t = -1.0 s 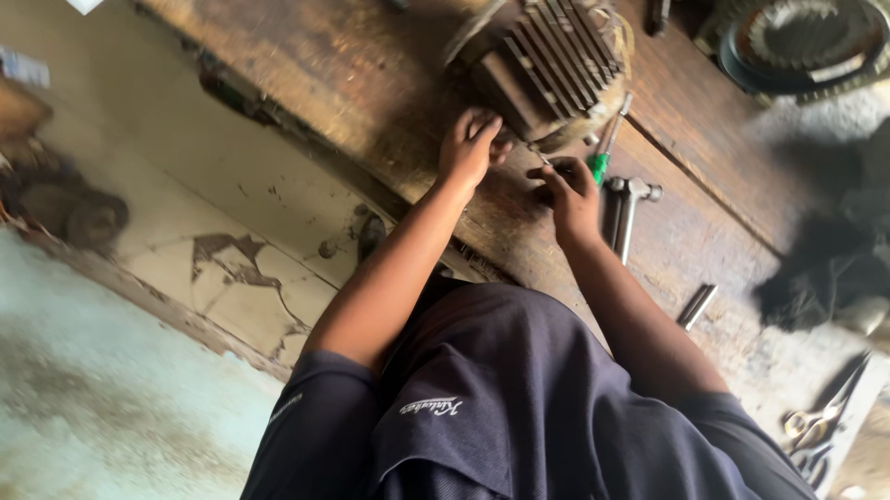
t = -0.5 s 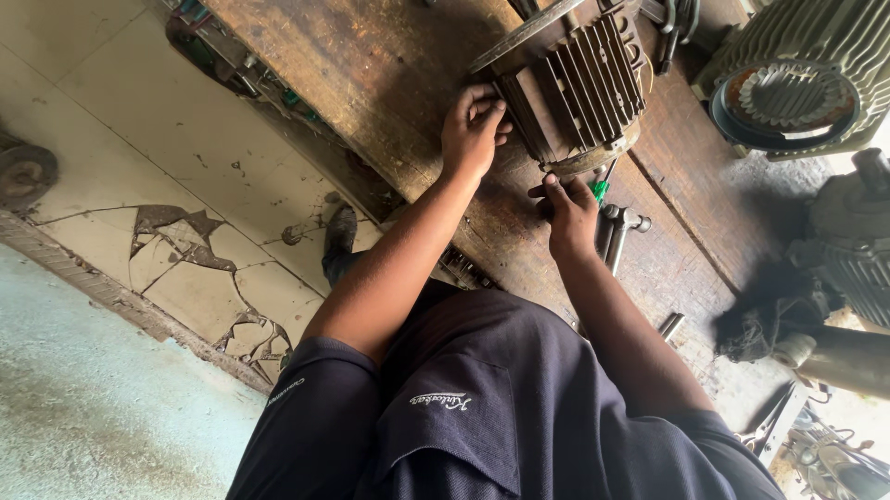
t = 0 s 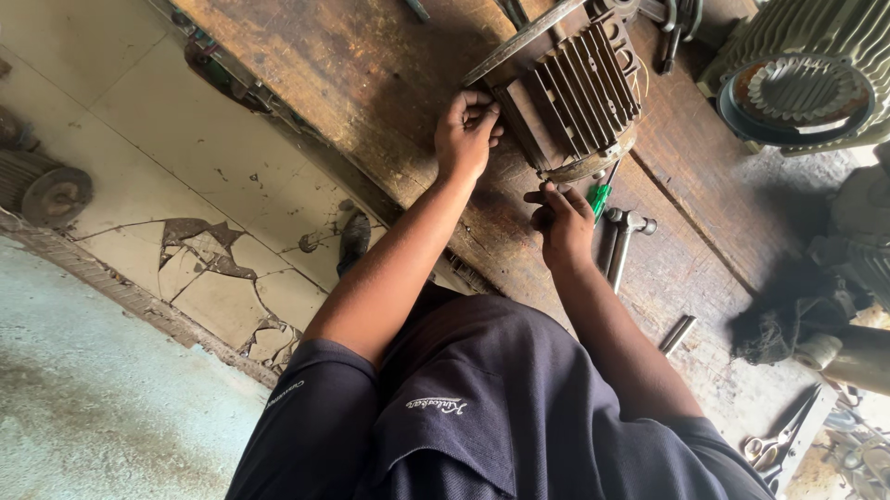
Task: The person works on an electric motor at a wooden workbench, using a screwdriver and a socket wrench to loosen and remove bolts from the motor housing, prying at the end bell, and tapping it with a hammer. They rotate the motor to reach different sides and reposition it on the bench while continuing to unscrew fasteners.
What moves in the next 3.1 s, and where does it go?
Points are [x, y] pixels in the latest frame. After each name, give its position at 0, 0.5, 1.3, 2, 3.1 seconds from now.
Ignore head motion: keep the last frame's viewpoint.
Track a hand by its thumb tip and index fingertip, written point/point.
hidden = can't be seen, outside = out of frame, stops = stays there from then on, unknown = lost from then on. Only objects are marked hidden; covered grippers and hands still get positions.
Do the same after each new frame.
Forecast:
finned electric motor: [567, 92] [563, 95] [555, 130] [552, 143] [544, 133]
long thin metal bolt: [542, 176] [538, 179] [536, 209] [532, 215] [531, 207]
left hand: [502, 96]/[494, 92] [498, 97]/[492, 92] [465, 75]/[463, 64] [563, 76]/[599, 20] [564, 58]/[598, 9]
right hand: [548, 178]/[543, 180] [546, 180]/[539, 182] [543, 214]/[538, 210] [538, 217]/[534, 217] [540, 210]/[533, 209]

